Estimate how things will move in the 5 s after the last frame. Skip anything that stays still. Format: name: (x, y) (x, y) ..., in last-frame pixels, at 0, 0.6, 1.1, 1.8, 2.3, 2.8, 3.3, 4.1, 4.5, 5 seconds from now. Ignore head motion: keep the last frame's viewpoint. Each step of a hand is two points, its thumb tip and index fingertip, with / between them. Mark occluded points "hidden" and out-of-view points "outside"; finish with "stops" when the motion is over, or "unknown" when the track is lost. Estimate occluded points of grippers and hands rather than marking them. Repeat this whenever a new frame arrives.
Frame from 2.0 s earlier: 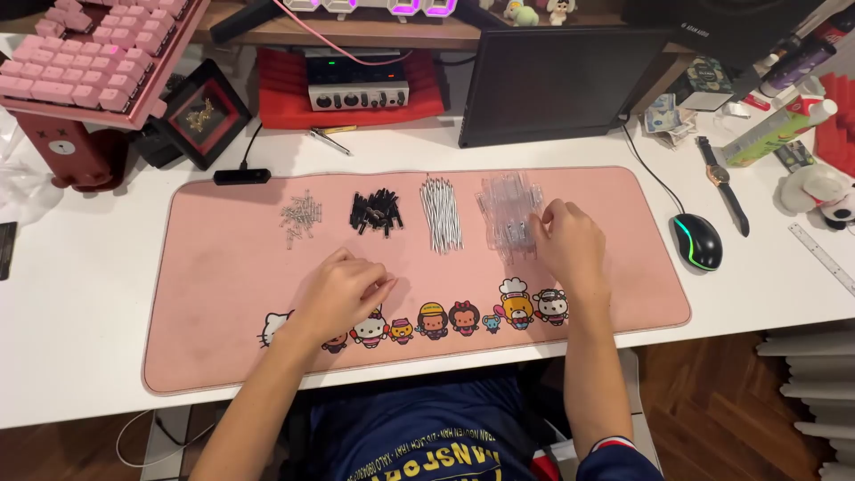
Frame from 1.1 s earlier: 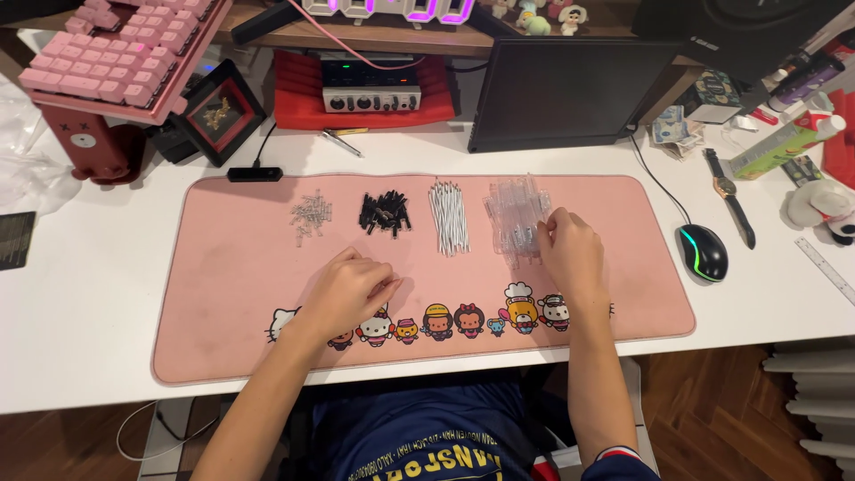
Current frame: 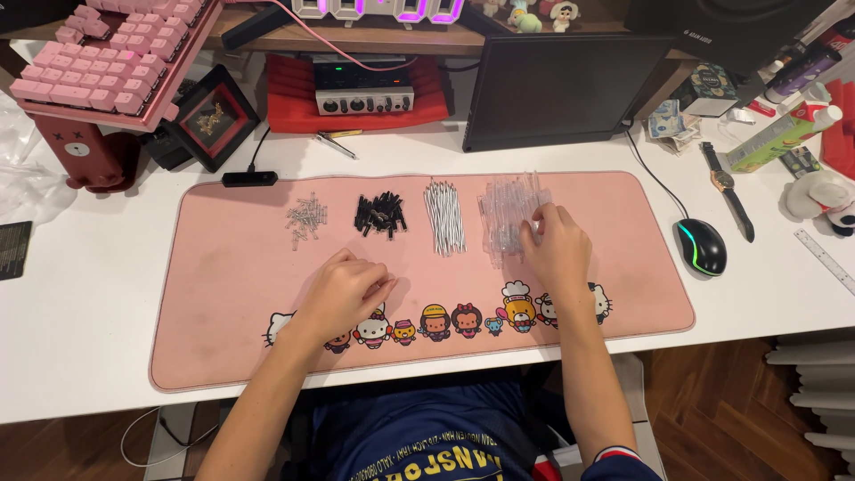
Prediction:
clear pen barrel: hidden hidden hidden hidden (570, 235) (498, 197) (382, 202) (224, 155) (229, 155) (232, 157)
left hand: (388, 285)/(377, 292) (387, 284)/(376, 291) (386, 284)/(377, 289) (386, 284)/(377, 291) (387, 282)/(378, 289) (393, 270)/(394, 264) (366, 231)/(384, 213) (238, 191)/(263, 184) stops
right hand: (528, 224)/(536, 223) (528, 225)/(535, 225) (484, 223)/(515, 182) (516, 207)/(543, 180) (569, 226)/(582, 231) (498, 217)/(504, 205) (386, 215)/(388, 175) (317, 237)/(323, 229) (316, 239)/(316, 226) (314, 229)/(320, 223)

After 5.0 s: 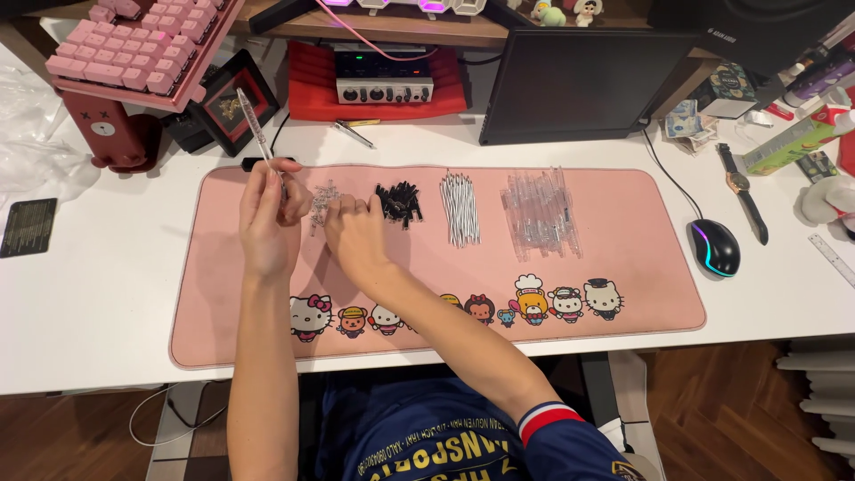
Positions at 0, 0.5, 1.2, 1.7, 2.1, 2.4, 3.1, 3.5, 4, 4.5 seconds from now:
clear pen barrel: (261, 139) (335, 152) (384, 164) (389, 178) (388, 181) (393, 182) (392, 181) (402, 190) (436, 193) (471, 176)
small metal spring: hidden hidden (468, 172) (459, 177) (450, 183) (449, 185) hidden hidden hidden hidden
left hand: (271, 174)/(294, 168) (319, 187)/(328, 167) (390, 168)/(397, 157) (403, 181)/(407, 169) (409, 185)/(411, 173) (413, 188)/(415, 176) (405, 183)/(409, 171) (415, 189)/(415, 177) (444, 210)/(440, 188) (425, 204)/(424, 191)
right hand: (332, 216)/(338, 210) (409, 187)/(408, 182) (476, 173)/(482, 164) (466, 180)/(469, 174) (460, 185)/(462, 179) (454, 189)/(456, 181) (449, 194)/(449, 172) (449, 194)/(457, 165) (474, 176)/(476, 160) (522, 155)/(523, 144)

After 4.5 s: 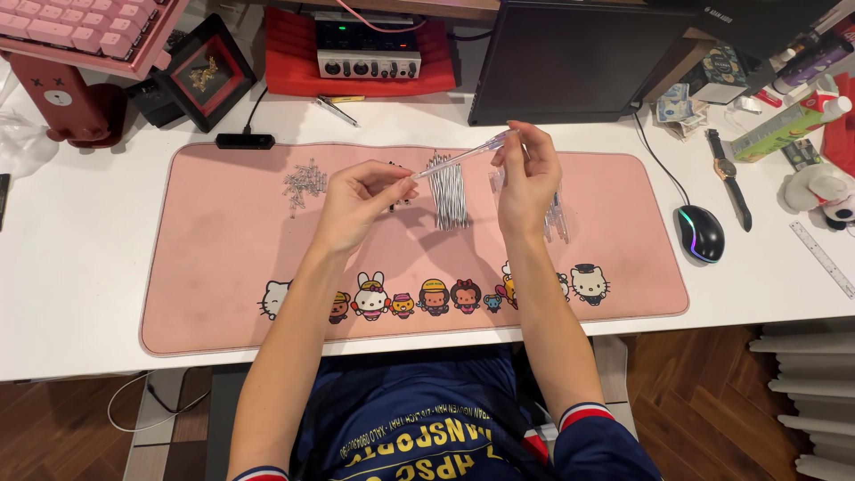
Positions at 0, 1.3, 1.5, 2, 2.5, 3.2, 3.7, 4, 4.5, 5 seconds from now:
clear pen barrel: (458, 158) (416, 139) (414, 139) (416, 139) (414, 139) (408, 146) (409, 151) (408, 152) (411, 161) (417, 167)
white ink refill: hidden hidden hidden (467, 181) (483, 172) (487, 145) (502, 139) (492, 147) (476, 159) (446, 163)
left hand: (410, 186)/(409, 173) (382, 166)/(378, 159) (380, 165)/(379, 158) (380, 167)/(377, 159) (380, 167)/(376, 159) (372, 162)/(367, 153) (371, 161)/(367, 153) (370, 159)/(367, 152) (376, 165)/(371, 155) (383, 172)/(379, 161)
right hand: (512, 136)/(513, 124) (472, 195)/(476, 199) (474, 195)/(477, 199) (480, 197)/(484, 202) (483, 193)/(489, 192) (512, 146)/(500, 144) (527, 137)/(517, 141) (525, 137)/(512, 147) (505, 145)/(494, 152) (489, 151)/(483, 153)

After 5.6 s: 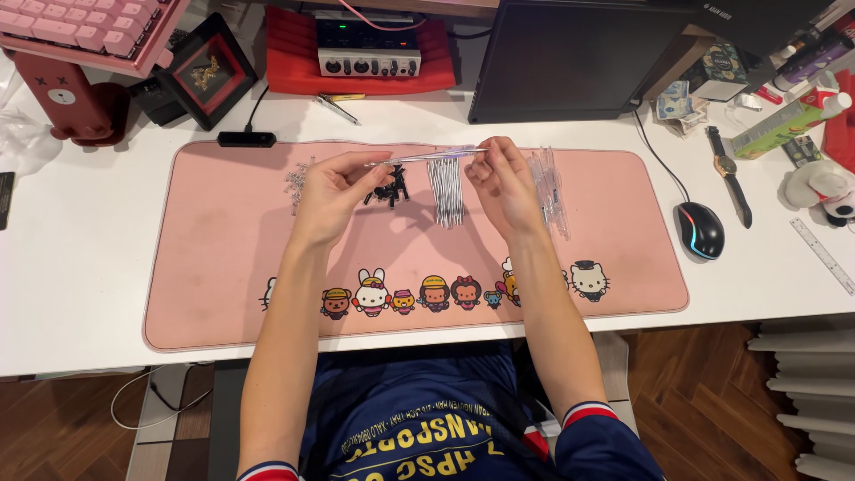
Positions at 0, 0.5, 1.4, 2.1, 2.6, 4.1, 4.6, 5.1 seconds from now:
clear pen barrel: (426, 158) (425, 161) (434, 186) (402, 132) (405, 136) (406, 139) (405, 139) (412, 154)
white ink refill: (438, 156) (430, 161) (434, 186) (401, 135) (403, 139) (404, 141) (403, 142) (411, 156)
left hand: (388, 171)/(385, 153) (388, 173)/(389, 155) (408, 215)/(412, 208) (386, 176)/(385, 169) stops
right hand: (495, 144)/(484, 146) (483, 150)/(481, 152) (475, 153)/(433, 165) (399, 201)/(397, 184) (398, 203)/(399, 190) (403, 200)/(400, 187) (402, 193)/(403, 189) (488, 140)/(479, 137)

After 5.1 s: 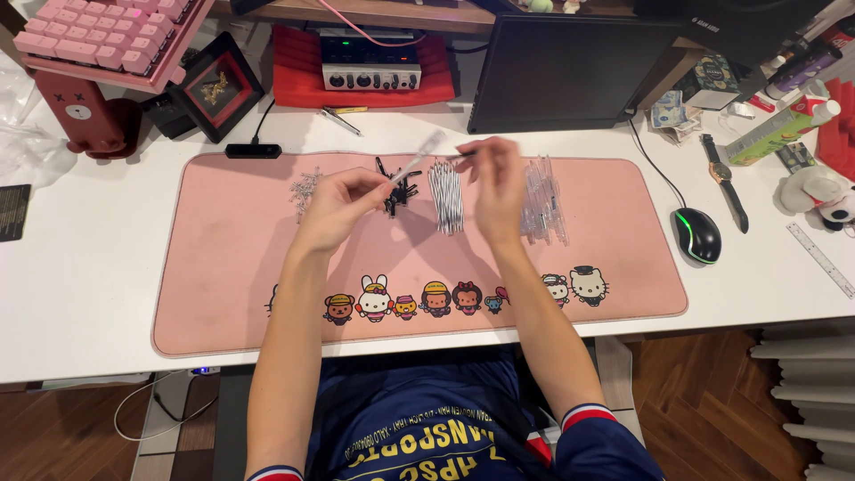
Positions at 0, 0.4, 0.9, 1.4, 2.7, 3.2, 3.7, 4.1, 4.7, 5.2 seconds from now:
clear pen barrel: (413, 163) (421, 175) (421, 176) (420, 178) (416, 176) (417, 177) (419, 179) (421, 179) (421, 175) (430, 207)
white ink refill: (412, 164) (419, 177) (418, 178) (417, 179) (414, 177) (415, 178) (416, 179) (419, 181) (420, 177) (429, 213)
black pen clicker: (464, 155) (472, 157) (475, 158) (473, 160) (468, 167) (457, 174) (455, 173) (454, 172) (451, 148) (434, 159)
left hand: (391, 188)/(391, 181) (397, 196)/(396, 186) (395, 198)/(394, 188) (394, 198)/(394, 189) (388, 187)/(389, 179) (390, 186)/(391, 181) (395, 185)/(395, 180) (398, 188)/(400, 183) (406, 197)/(409, 190) (433, 229)/(434, 226)
right hand: (485, 148)/(477, 145) (476, 155)/(478, 143) (483, 150)/(484, 142) (485, 150)/(481, 139) (487, 150)/(480, 168) (476, 158)/(471, 171) (478, 160)/(460, 165) (480, 162)/(457, 159) (458, 166)/(467, 131) (436, 176)/(433, 144)

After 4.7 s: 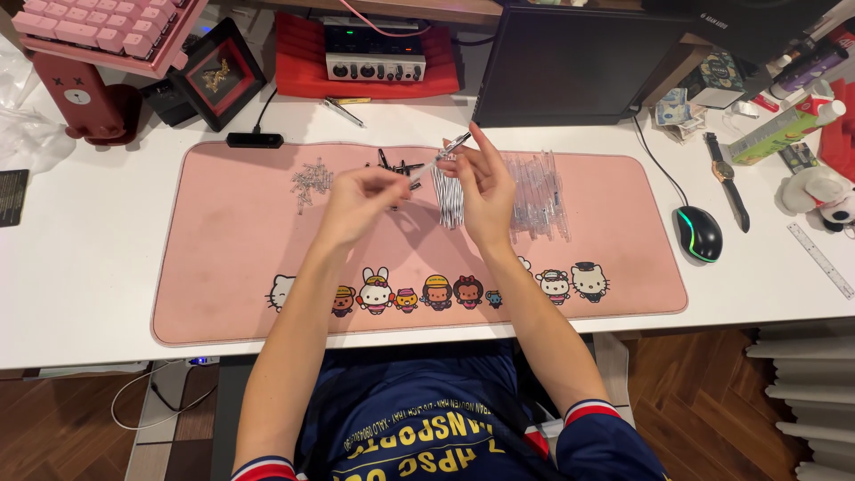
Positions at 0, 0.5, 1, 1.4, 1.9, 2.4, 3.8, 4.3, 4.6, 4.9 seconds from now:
clear pen barrel: (426, 168) (434, 200) (430, 200) (432, 208) (421, 205) (421, 202) (406, 202) (446, 170) (439, 168) (375, 146)
white ink refill: (425, 170) (432, 207) (429, 207) (432, 215) (418, 209) (417, 207) hidden (450, 170) (443, 168) (379, 146)
black pen clicker: (457, 142) (439, 152) (431, 154) (433, 162) (442, 172) (453, 162) (391, 225) (402, 171) (389, 166) (322, 151)
left hand: (410, 190)/(414, 183) (437, 223)/(437, 219) (434, 224)/(434, 221) (434, 226)/(436, 225) (421, 210)/(427, 209) (420, 208)/(426, 205) (425, 187)/(427, 182) (413, 179)/(409, 163) (405, 173)/(401, 153) (344, 156)/(331, 143)
right hand: (464, 160)/(474, 125) (440, 169)/(438, 137) (437, 174)/(432, 142) (437, 178)/(433, 147) (447, 169)/(441, 147) (440, 171)/(433, 175) (396, 215)/(397, 219) (454, 162)/(448, 162) (447, 168)/(446, 163) (464, 162)/(456, 153)

